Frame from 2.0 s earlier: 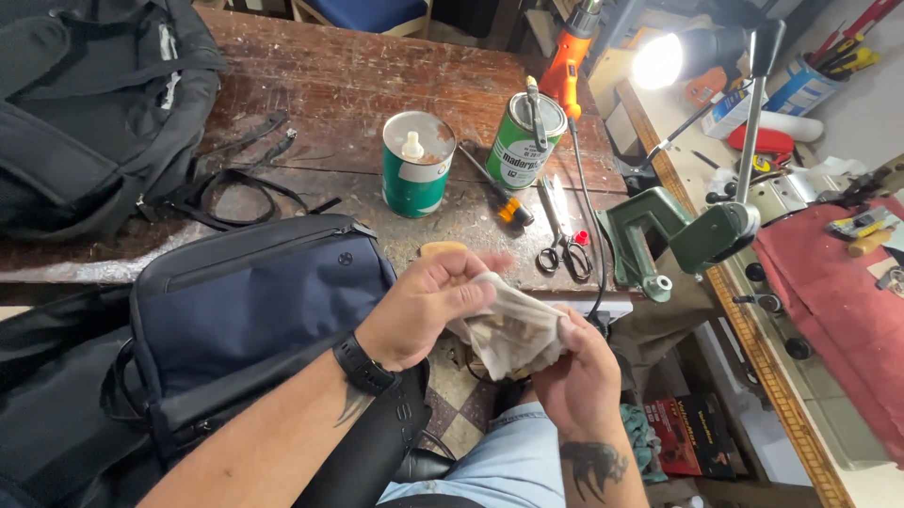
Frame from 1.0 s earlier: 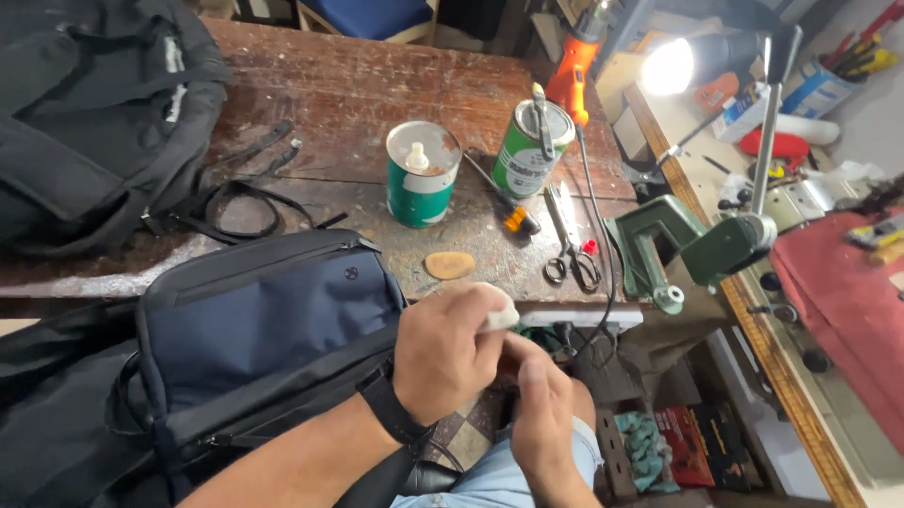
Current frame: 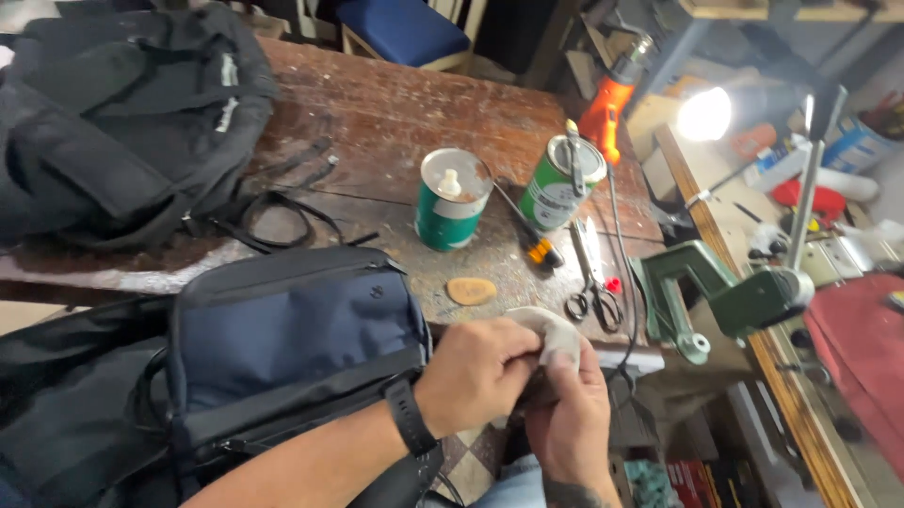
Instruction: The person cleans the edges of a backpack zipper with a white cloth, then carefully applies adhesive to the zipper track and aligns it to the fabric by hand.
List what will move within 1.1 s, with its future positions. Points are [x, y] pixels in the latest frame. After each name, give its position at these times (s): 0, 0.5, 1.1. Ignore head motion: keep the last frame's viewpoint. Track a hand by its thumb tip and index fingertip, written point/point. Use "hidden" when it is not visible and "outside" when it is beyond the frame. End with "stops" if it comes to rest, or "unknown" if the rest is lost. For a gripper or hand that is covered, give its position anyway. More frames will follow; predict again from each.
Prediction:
white cloth: [548, 339] [489, 206] [514, 244]
left hand: [527, 357]/[530, 359] [479, 212]/[413, 148] [471, 198]/[486, 166]
right hand: [564, 349]/[551, 321] [484, 203]/[491, 184] [521, 231]/[530, 218]

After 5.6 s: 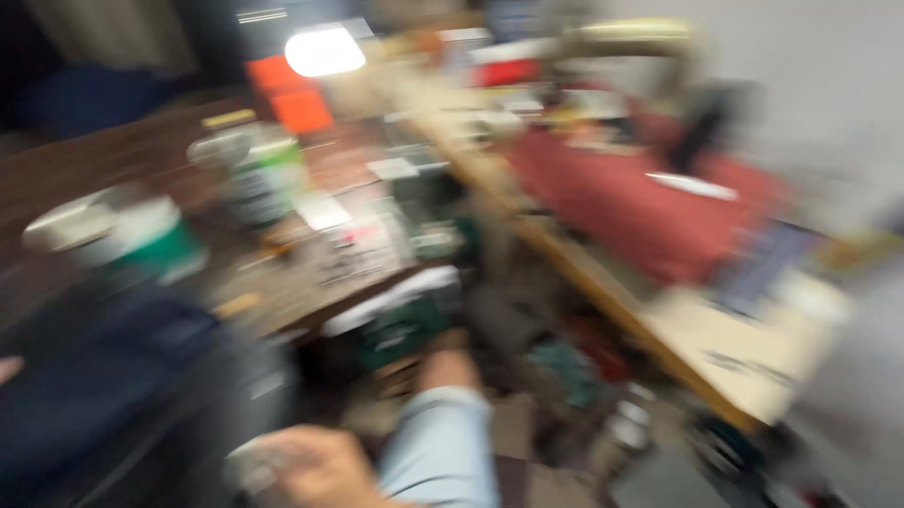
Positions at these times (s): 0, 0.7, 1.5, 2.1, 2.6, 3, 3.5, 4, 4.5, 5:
white cloth: [254, 463] [283, 473] [208, 399] [4, 448] [82, 475] [133, 378] [93, 395] [65, 393] [51, 426] [47, 409]
navy and black backpack: [120, 409] outside outside outside outside outside outside outside outside outside
left hand: [45, 354]/[6, 329] outside outside [59, 334]/[67, 335] [69, 390]/[62, 419] [94, 422]/[104, 425] [84, 424]/[95, 423] [77, 431]/[81, 438] [67, 434]/[75, 440] [65, 435]/[76, 439]
right hand: [285, 469]/[266, 445] [280, 453]/[267, 446] [212, 360]/[200, 346] [12, 442]/outside [101, 457]/[82, 460] [134, 384]/[132, 372] [95, 408]/[93, 403] [66, 426]/[63, 425] [60, 437]/[45, 444] [56, 417]/[55, 423]

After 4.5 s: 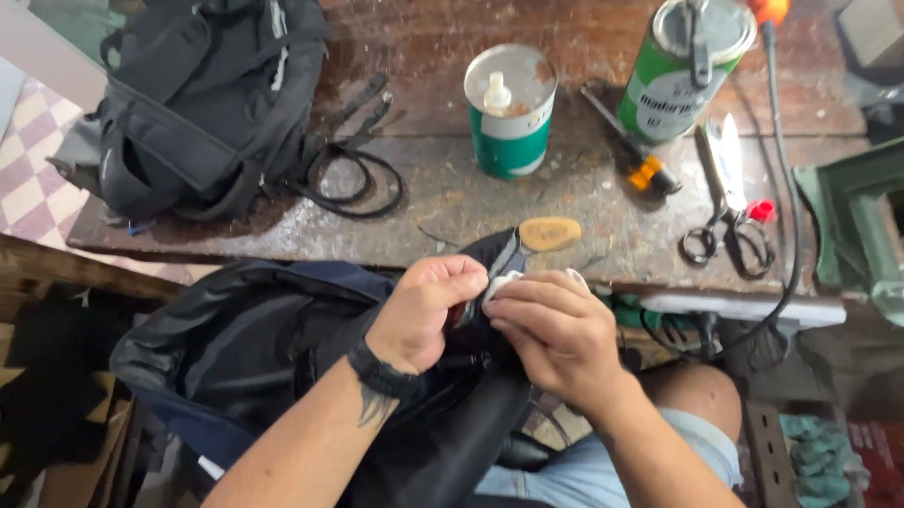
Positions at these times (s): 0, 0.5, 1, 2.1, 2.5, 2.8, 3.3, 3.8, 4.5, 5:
white cloth: [503, 286] [502, 263] [510, 237] [491, 255] [500, 230] [475, 255] [503, 248] [498, 235] [492, 216] [492, 230]
navy and black backpack: [339, 381] [344, 374] [359, 373] [359, 386] [355, 383] [345, 388] [351, 379] [360, 379] [375, 370] [360, 335]
left hand: [484, 275]/[487, 284] [478, 270]/[482, 278] [476, 266]/[484, 269] [469, 259]/[492, 251] [458, 260]/[478, 243] [458, 262]/[484, 245] [448, 260]/[474, 237] [452, 243]/[447, 238] [435, 223]/[444, 238] [390, 142]/[387, 140]
right hand: [505, 303]/[493, 299] [506, 277]/[500, 278] [510, 256]/[505, 252] [486, 262]/[485, 255] [495, 251]/[492, 251] [486, 262]/[479, 262] [508, 251]/[502, 242] [490, 257]/[479, 242] [492, 237]/[488, 217] [503, 229]/[495, 214]

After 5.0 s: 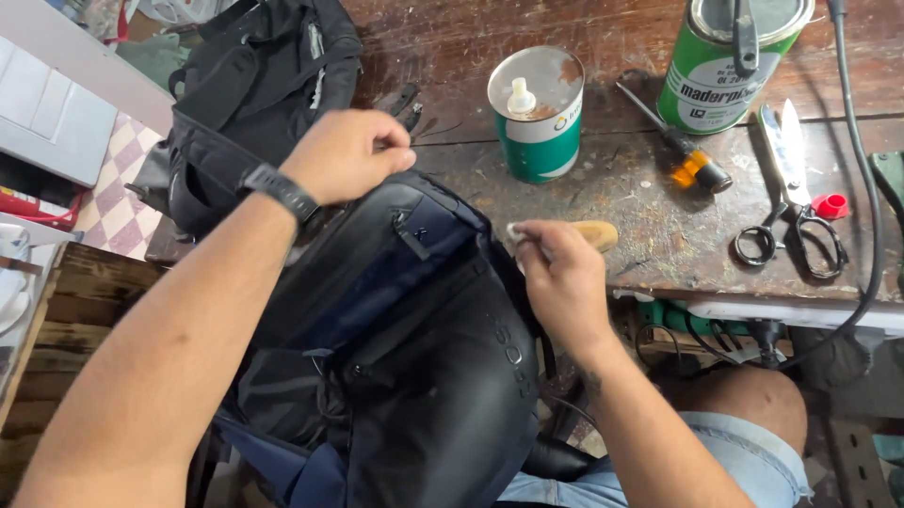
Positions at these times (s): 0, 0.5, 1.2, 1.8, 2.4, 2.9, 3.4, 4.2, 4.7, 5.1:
white cloth: [517, 240] [555, 285] [565, 304] [558, 326] [511, 260] hidden hidden [574, 357] [554, 366] [576, 347]
navy and black backpack: [388, 346] [383, 348] [372, 346] [373, 341] [372, 338] [372, 338] [368, 334] [374, 334] [382, 338] [381, 342]
left hand: [414, 159]/[412, 156] [467, 211]/[481, 218] [490, 228]/[497, 239] [494, 223]/[499, 223] [497, 222]/[489, 216] [495, 219]/[485, 216] [494, 220]/[484, 218] [517, 289]/[523, 290] [513, 288]/[514, 296] [511, 285]/[521, 287]
right hand: [529, 239]/[520, 224] [548, 265]/[548, 250] [556, 270]/[555, 252] [510, 266]/[512, 258] [509, 261]/[515, 255] [506, 258]/[507, 253] [508, 257]/[510, 256] [574, 361]/[573, 354] [542, 362]/[549, 355] [565, 336]/[568, 328]

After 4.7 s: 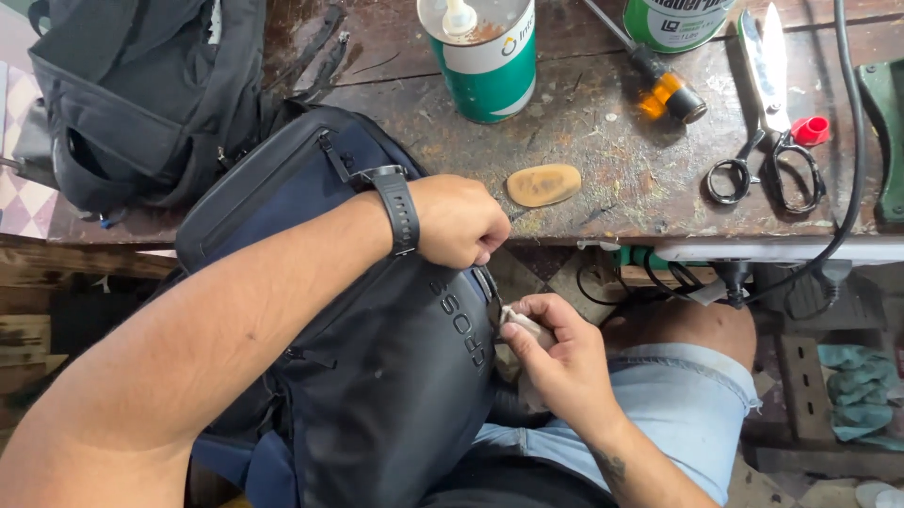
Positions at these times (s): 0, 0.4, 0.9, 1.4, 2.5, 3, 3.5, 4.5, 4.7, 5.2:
white cloth: [523, 330] [544, 310] [476, 260] [479, 255] [464, 248] [470, 269] [426, 228] [456, 271] [462, 279] [463, 269]
navy and black backpack: [332, 317] [329, 323] [335, 328] [331, 332] [322, 344] [338, 340] [322, 351] [324, 355] [313, 359] [325, 356]
left hand: [474, 249]/[476, 257] [471, 246]/[482, 248] [483, 248]/[496, 236] [468, 241]/[491, 230] [470, 219]/[494, 191] [438, 204]/[447, 202] [439, 210]/[428, 218] [466, 207]/[460, 214] [469, 216]/[472, 221] [413, 157]/[416, 150]
right hand: [509, 327]/[517, 319] [532, 298]/[535, 289] [462, 262]/[468, 247] [467, 259]/[473, 251] [457, 260]/[462, 249] [454, 269]/[457, 263] [419, 238]/[428, 231] [440, 248]/[455, 247] [441, 271]/[453, 262] [457, 263]/[461, 264]

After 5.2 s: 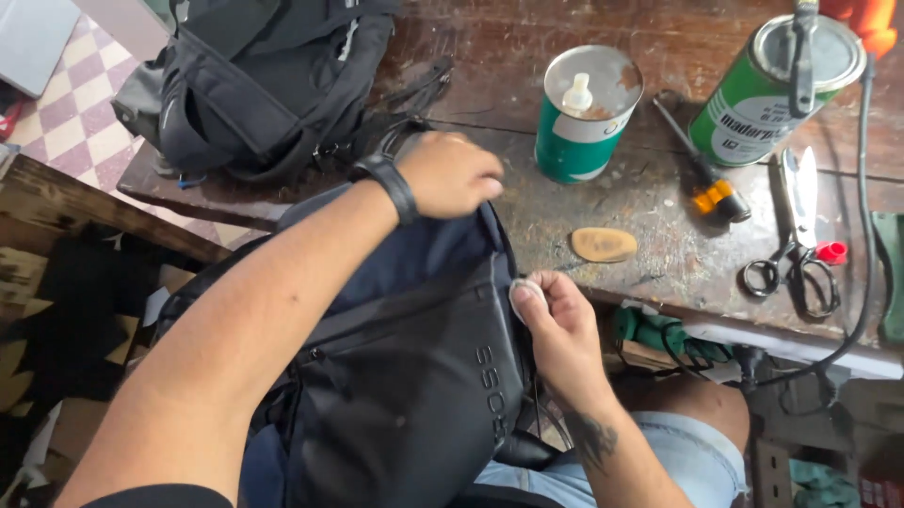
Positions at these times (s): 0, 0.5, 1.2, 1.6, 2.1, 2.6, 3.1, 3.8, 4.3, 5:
white cloth: [525, 294] [541, 310] [530, 320] [476, 312] [490, 317] [488, 323] [487, 333] [471, 357] [513, 346] [479, 330]
navy and black backpack: [374, 346] [385, 338] [356, 410] [343, 420] [340, 421] [339, 421] [337, 431] [332, 429] [319, 430] [320, 425]
left hand: [503, 189]/[500, 184] [493, 192]/[498, 190] [449, 262]/[414, 291] [439, 295]/[445, 315] [455, 335]/[460, 331] [444, 337]/[459, 346] [423, 348]/[437, 368] [452, 342]/[467, 348] [457, 338]/[470, 349] [462, 332]/[471, 349]
right hand: [522, 287]/[524, 289] [538, 304]/[542, 304] [517, 319]/[526, 317] [463, 320]/[471, 318] [488, 326]/[494, 318] [488, 321]/[486, 321] [473, 343]/[475, 339] [480, 359]/[454, 370] [483, 397]/[454, 375] [499, 363]/[467, 354]

